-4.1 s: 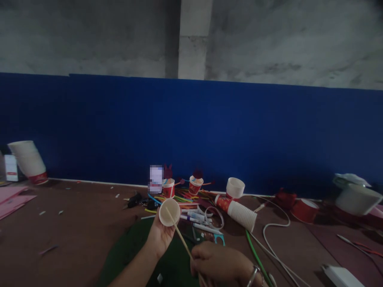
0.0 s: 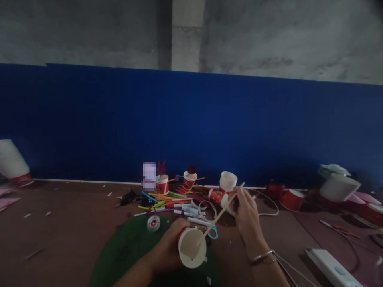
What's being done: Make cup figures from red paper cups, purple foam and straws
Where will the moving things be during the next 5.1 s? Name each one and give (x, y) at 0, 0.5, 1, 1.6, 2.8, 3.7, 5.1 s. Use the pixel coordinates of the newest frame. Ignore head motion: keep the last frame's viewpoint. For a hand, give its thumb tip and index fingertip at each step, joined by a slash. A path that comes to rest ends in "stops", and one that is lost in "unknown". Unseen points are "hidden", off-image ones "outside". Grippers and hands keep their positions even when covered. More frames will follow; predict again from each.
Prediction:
red paper cup: (191, 246) (190, 245) (191, 250) (192, 249) (143, 203) (169, 215) (178, 228)
wooden stick: (220, 214) (214, 218) (209, 223) (206, 220) hidden (192, 221) (188, 227)
left hand: (198, 262)/(195, 233) (190, 251)/(192, 227) (190, 252)/(195, 231) (190, 249)/(194, 231) (152, 200)/(145, 198) (174, 220)/(164, 204) (180, 229)/(174, 213)
right hand: (238, 187)/(234, 196) (226, 192)/(222, 204) (217, 195)/(214, 205) (210, 199)/(209, 208) unknown

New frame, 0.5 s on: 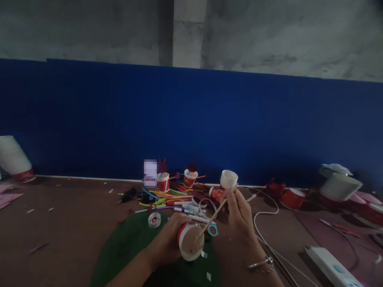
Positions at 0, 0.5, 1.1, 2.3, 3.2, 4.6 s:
red paper cup: (190, 241) (191, 246) (192, 245) (144, 200) (170, 212) (178, 225)
wooden stick: (215, 215) (210, 220) (207, 218) hidden (193, 218) (189, 223)
left hand: (190, 247)/(193, 224) (191, 248)/(195, 227) (191, 245)/(195, 228) (153, 197)/(147, 195) (175, 217)/(165, 201) (181, 226)/(175, 210)
right hand: (227, 190)/(223, 202) (218, 192)/(215, 202) (211, 197)/(210, 206) unknown

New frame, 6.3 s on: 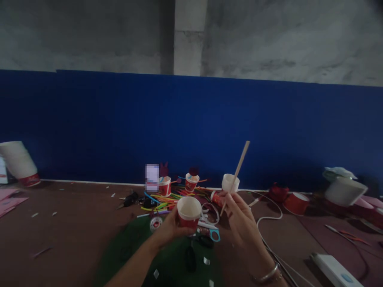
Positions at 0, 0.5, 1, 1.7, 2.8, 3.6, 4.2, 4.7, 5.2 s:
red paper cup: (189, 214) (193, 222) (194, 226) (193, 220) (194, 223) (198, 236) (175, 202) (165, 200) (161, 198)
wooden stick: (235, 178) (248, 230) (231, 234) (203, 222) (233, 200) (206, 213) (181, 202) (195, 210) (217, 196)
left hand: (195, 234)/(191, 204) (198, 244)/(200, 217) (200, 250)/(201, 217) (199, 241)/(198, 212) (195, 239)/(193, 210) (197, 241)/(198, 222) (185, 212)/(176, 196) (172, 201)/(165, 193) (170, 200)/(163, 194)
right hand: (226, 194)/(220, 196) (209, 205)/(206, 214) (201, 210)/(199, 220) (206, 203)/(197, 198) (241, 191)/(233, 192) (203, 205)/(198, 214) (198, 208)/(195, 200) (198, 231)/(191, 202) (243, 196)/(230, 198)

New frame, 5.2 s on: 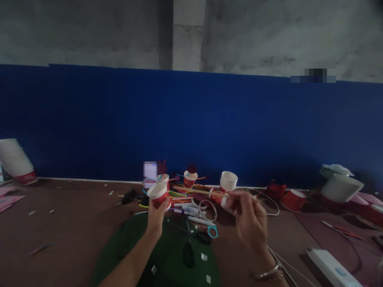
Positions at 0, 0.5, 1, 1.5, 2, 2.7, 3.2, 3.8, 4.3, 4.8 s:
red paper cup: (159, 196) (179, 212) (179, 212) (186, 224) (185, 216) (181, 218) (181, 215) (180, 219) (173, 225) (173, 228)
wooden stick: (214, 194) (199, 216) (204, 220) (199, 222) (204, 221) (219, 223) (218, 218) (211, 200) (207, 204) (206, 204)
left hand: (168, 198)/(161, 191) (183, 216)/(175, 200) (182, 217)/(175, 201) (187, 224)/(181, 206) (189, 226)/(183, 206) (185, 226)/(178, 204) (185, 225)/(178, 203) (185, 230)/(177, 210) (178, 233)/(162, 207) (174, 226)/(165, 206)
right hand: (240, 193)/(227, 196) (211, 214)/(201, 221) (204, 218)/(195, 223) (194, 219)/(189, 225) (208, 217)/(201, 226) (238, 220)/(225, 231) (230, 215)/(219, 220) (218, 200)/(220, 206) (211, 207)/(209, 206) (183, 224)/(181, 208)

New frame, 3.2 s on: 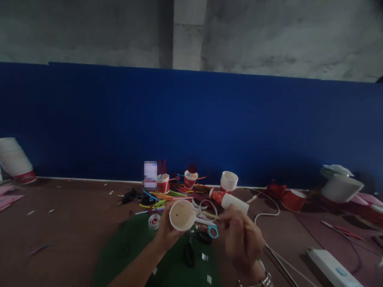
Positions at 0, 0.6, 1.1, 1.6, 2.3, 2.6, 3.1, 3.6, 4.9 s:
red paper cup: (182, 215) (180, 220) (174, 225) (173, 228) (177, 234) (176, 234) (177, 233) (178, 219) (189, 237)
wooden stick: (220, 218) (211, 201) (207, 204) stops
left hand: (186, 225)/(179, 203) (186, 230)/(177, 210) (178, 233)/(163, 207) (174, 226)/(165, 206) (179, 234)/(171, 209) (178, 233)/(171, 209) (180, 234)/(173, 210) (179, 230)/(172, 212) (189, 256)/(187, 225)
right hand: (232, 216)/(221, 220) (219, 201)/(220, 206) (212, 207)/(209, 206) (184, 224)/(181, 208) (182, 238)/(184, 237) (182, 237)/(183, 234) (181, 237)/(184, 236) (188, 233)/(184, 233) (190, 223)/(185, 223)

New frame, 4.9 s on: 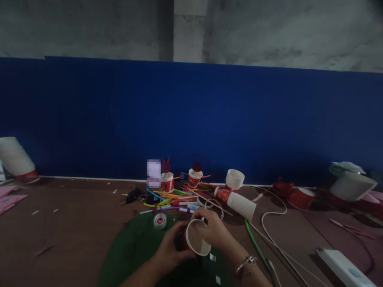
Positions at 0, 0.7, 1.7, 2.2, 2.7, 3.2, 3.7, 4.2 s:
red paper cup: (196, 238) (197, 239) (180, 222) (177, 219) stops
pink and red straws: hidden hidden hidden hidden (198, 183) (166, 198) (148, 210) (158, 196)
left hand: (197, 257)/(193, 225) (196, 256)/(193, 225) (183, 231)/(174, 209) (171, 216)/(165, 203) (176, 188)/(180, 196) (160, 185)/(161, 182) (161, 181)/(163, 183) (160, 198)/(160, 200)
right hand: (196, 223)/(191, 223) (196, 221)/(195, 226) (197, 203)/(192, 202) (188, 201)/(185, 199) (200, 179)/(196, 179) (194, 195)/(187, 190) (190, 197)/(188, 196) (177, 201)/(177, 202)

